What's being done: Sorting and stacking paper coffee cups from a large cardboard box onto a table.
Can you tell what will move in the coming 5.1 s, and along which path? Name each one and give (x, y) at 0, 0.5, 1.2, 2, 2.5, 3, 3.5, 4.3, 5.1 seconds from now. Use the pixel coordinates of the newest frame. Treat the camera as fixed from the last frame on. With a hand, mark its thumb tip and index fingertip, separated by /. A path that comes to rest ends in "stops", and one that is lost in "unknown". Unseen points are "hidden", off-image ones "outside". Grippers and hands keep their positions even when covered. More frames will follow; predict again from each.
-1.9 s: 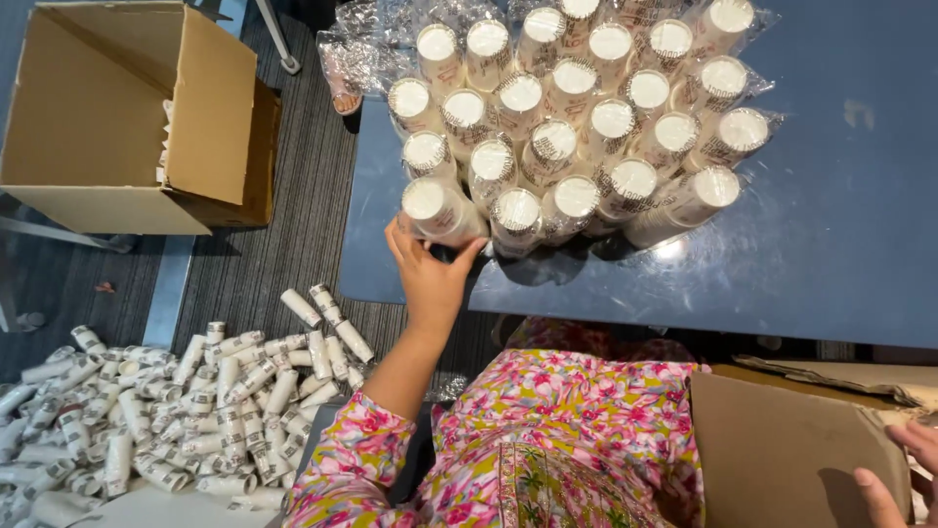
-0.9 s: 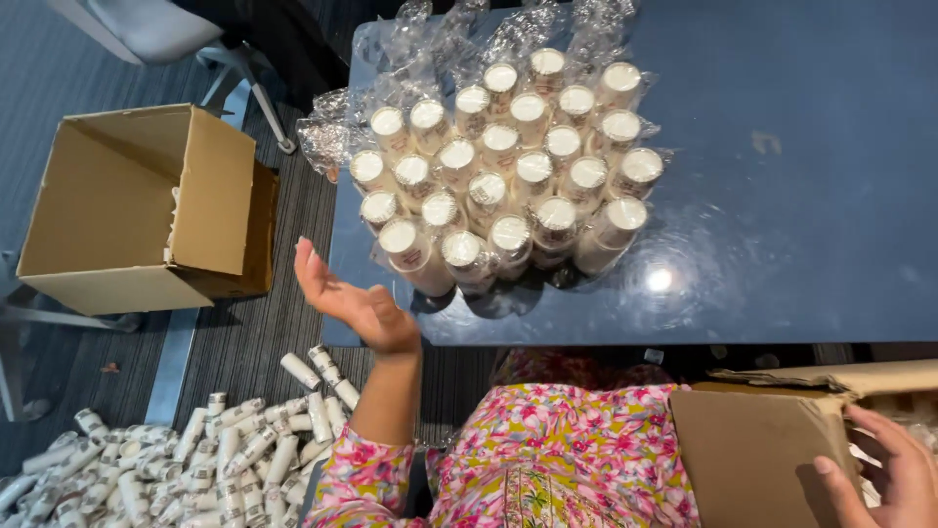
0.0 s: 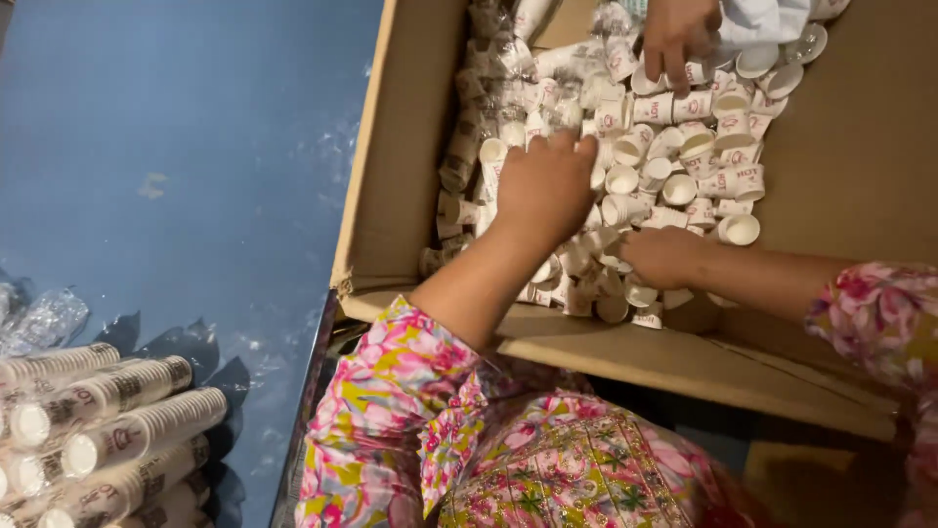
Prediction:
stack of nested paper cups: hidden hidden (596, 179) (581, 172) (599, 168) (590, 171) (581, 169) (604, 144) (610, 161)
left hand: (580, 190)/(579, 152) (593, 209)/(571, 161) (604, 210)/(587, 140) (582, 200)/(575, 125) (613, 204)/(605, 115) (597, 200)/(597, 146) (585, 199)/(583, 134) (617, 173)/(614, 117) (607, 199)/(594, 74)
right hand: (639, 281)/(622, 250) (622, 223)/(609, 216) (605, 182)/(593, 157) (634, 187)/(617, 168) (630, 163)/(622, 136) (665, 214)/(629, 199) (686, 120)/(682, 98) (629, 240)/(613, 206) (671, 118)/(673, 106)

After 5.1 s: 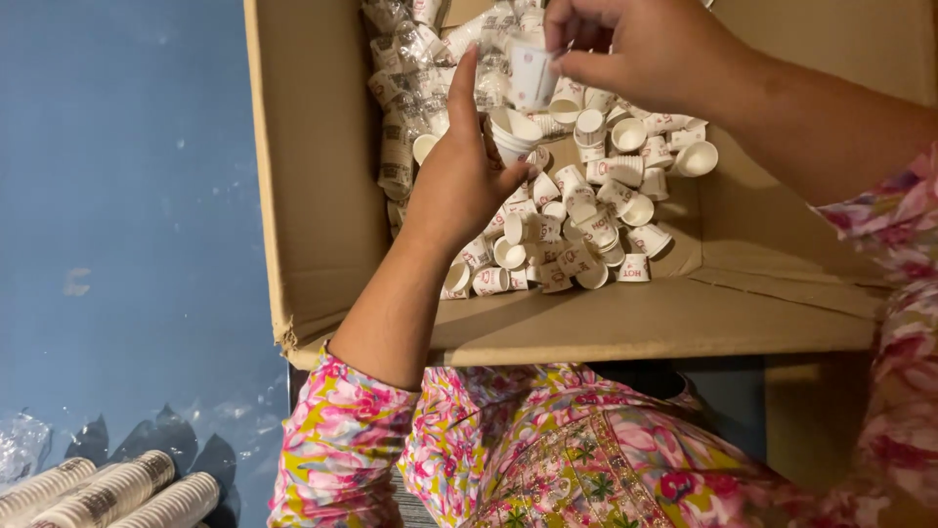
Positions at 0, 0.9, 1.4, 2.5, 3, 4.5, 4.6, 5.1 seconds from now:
stack of nested paper cups: (513, 136) (514, 128) (510, 134) (510, 113) (523, 126) (513, 136) (512, 136) (537, 97)
left hand: (526, 175)/(461, 53) (523, 165)/(511, 90) (526, 166)/(507, 102) (528, 143)/(505, 92) (537, 158)/(520, 89) (522, 178)/(475, 70) (525, 177)/(464, 70) (548, 177)/(487, 51)
right hand: (560, 71)/(558, 57) (614, 164)/(585, 137) (603, 112)/(562, 78) (635, 112)/(629, 99) (611, 146)/(600, 130) (572, 88)/(562, 70) (573, 77)/(566, 57) (530, 144)/(517, 57)

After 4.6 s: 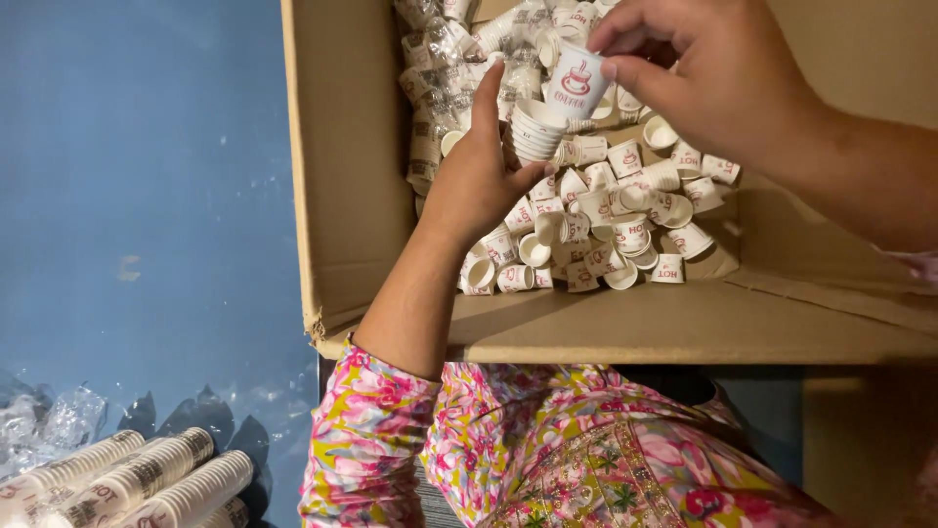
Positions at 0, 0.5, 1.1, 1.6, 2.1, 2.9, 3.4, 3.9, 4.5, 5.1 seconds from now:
stack of nested paper cups: (535, 133) (564, 93) (584, 63) (564, 58) (559, 138) (522, 140) (500, 122) (419, 252) (460, 260) (445, 256)
left hand: (547, 176)/(489, 65) (572, 176)/(513, 46) (552, 237)/(559, 224) (524, 199)/(516, 175) (465, 132)/(440, 124) (548, 169)/(515, 100) (517, 161)/(485, 96) (447, 280)/(383, 215) (462, 297)/(405, 206) (454, 297)/(431, 221)
right hand: (602, 73)/(596, 53) (555, 141)/(545, 52) (567, 55)/(558, 77) (555, 80)/(538, 60) (551, 148)/(524, 96) (539, 127)/(514, 86) (541, 281)/(529, 252) (516, 241)/(509, 243) (462, 229)/(445, 219) (512, 287)/(506, 277)

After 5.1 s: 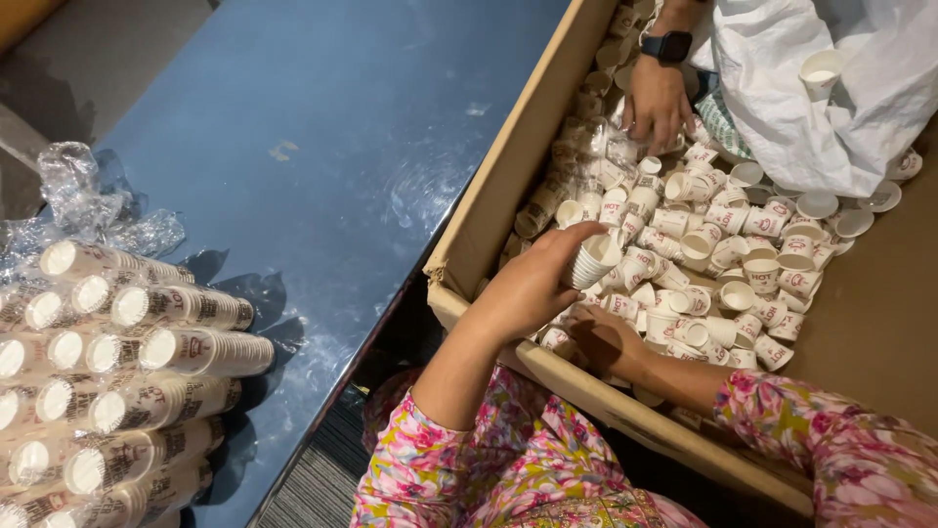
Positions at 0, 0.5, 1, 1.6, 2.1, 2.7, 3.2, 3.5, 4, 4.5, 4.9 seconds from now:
stack of nested paper cups: (592, 261) (593, 259) (583, 249) (594, 267) (573, 241) (568, 244) (589, 256) (590, 256) (586, 256) (580, 249) (580, 249)
paper cup: hidden hidden hidden hidden hidden (639, 210) (597, 249) hidden hidden hidden hidden
paper cup: hidden hidden hidden hidden hidden hidden hidden hidden (616, 242) (637, 185) (634, 203)
left hand: (573, 298)/(604, 228) (581, 296)/(602, 227) (596, 271)/(589, 223) (603, 295)/(593, 207) (583, 268)/(579, 210) (575, 268)/(567, 208) (590, 288)/(589, 225) (587, 284)/(585, 224) (586, 285)/(583, 224) (579, 274)/(570, 217) (579, 275)/(569, 218)
right hand: (572, 334)/(568, 324) (594, 320)/(588, 311) (605, 282)/(611, 244) (601, 285)/(604, 235) (591, 308)/(593, 292) (650, 200)/(653, 186) (617, 225)/(609, 219) (608, 279)/(603, 263) (620, 252)/(615, 234) (653, 201)/(653, 198) (649, 205)/(656, 203)

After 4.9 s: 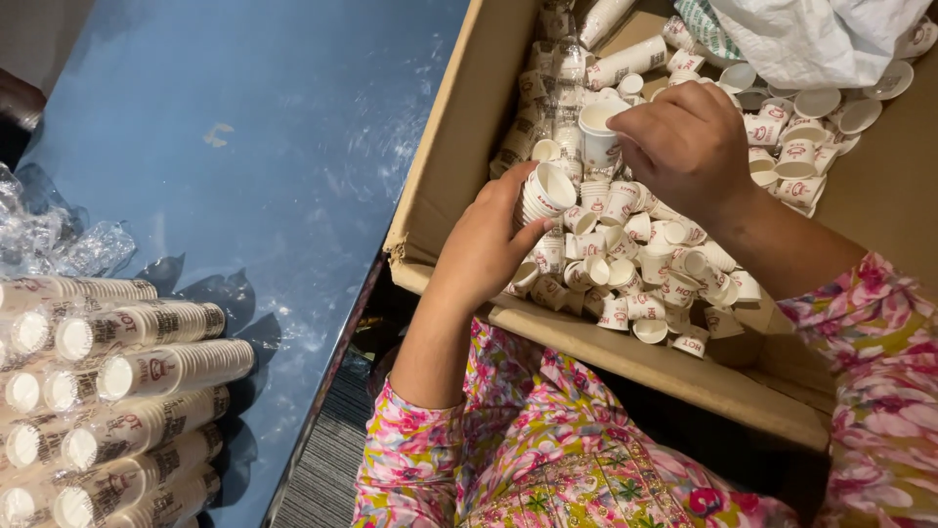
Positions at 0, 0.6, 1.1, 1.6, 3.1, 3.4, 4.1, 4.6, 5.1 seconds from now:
paper cup: (601, 133) (553, 180) hidden hidden hidden hidden hidden hidden hidden
paper cup: hidden hidden hidden hidden hidden (594, 191) (614, 159) (610, 127) hidden
left hand: (549, 224)/(531, 161) (556, 221)/(533, 143) (558, 235)/(557, 164) (549, 225)/(538, 151) (562, 238)/(562, 159) (557, 234)/(553, 155) (549, 226)/(542, 149) (548, 223)/(540, 145) (552, 234)/(532, 138)
right hand: (618, 133)/(624, 130) (580, 202)/(584, 195) (597, 244)/(589, 236) (643, 101)/(638, 90) (577, 245)/(566, 222) (585, 216)/(583, 177) (595, 175)/(608, 134) (619, 135)/(621, 94) (564, 213)/(543, 166)

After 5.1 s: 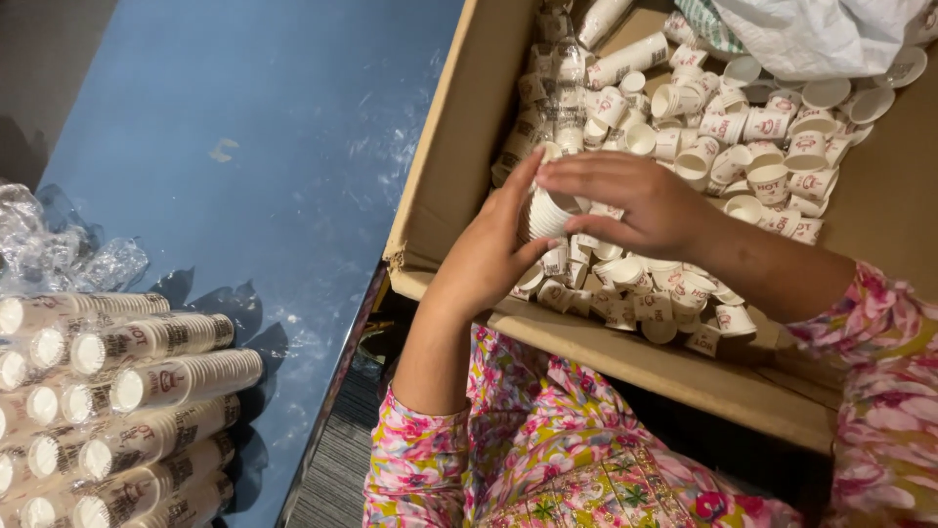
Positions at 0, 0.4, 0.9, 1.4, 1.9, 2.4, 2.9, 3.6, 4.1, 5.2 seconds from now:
stack of nested paper cups: (551, 210) (508, 172) (519, 177) (529, 182) (531, 194) (532, 197) (529, 197) (527, 189) (535, 192) (542, 200)
paper cup: hidden hidden hidden (568, 216) (540, 180) hidden hidden hidden hidden hidden
paper cup: hidden hidden hidden hidden hidden hidden (558, 136) (587, 110) (609, 90) hidden
left hand: (560, 244)/(536, 148) (524, 206)/(479, 129) (529, 214)/(494, 134) (537, 219)/(508, 139) (540, 232)/(518, 156) (538, 236)/(519, 168) (532, 237)/(517, 168) (529, 230)/(507, 166) (536, 235)/(515, 167) (541, 240)/(521, 177)
right hand: (571, 223)/(548, 176) (553, 253)/(544, 223) (642, 254)/(637, 245) (586, 223)/(574, 218) (569, 194)/(564, 188) (568, 188)/(554, 172) (570, 140)/(572, 119) (569, 190)/(563, 180) (627, 81)/(632, 59) (577, 167)/(575, 157)

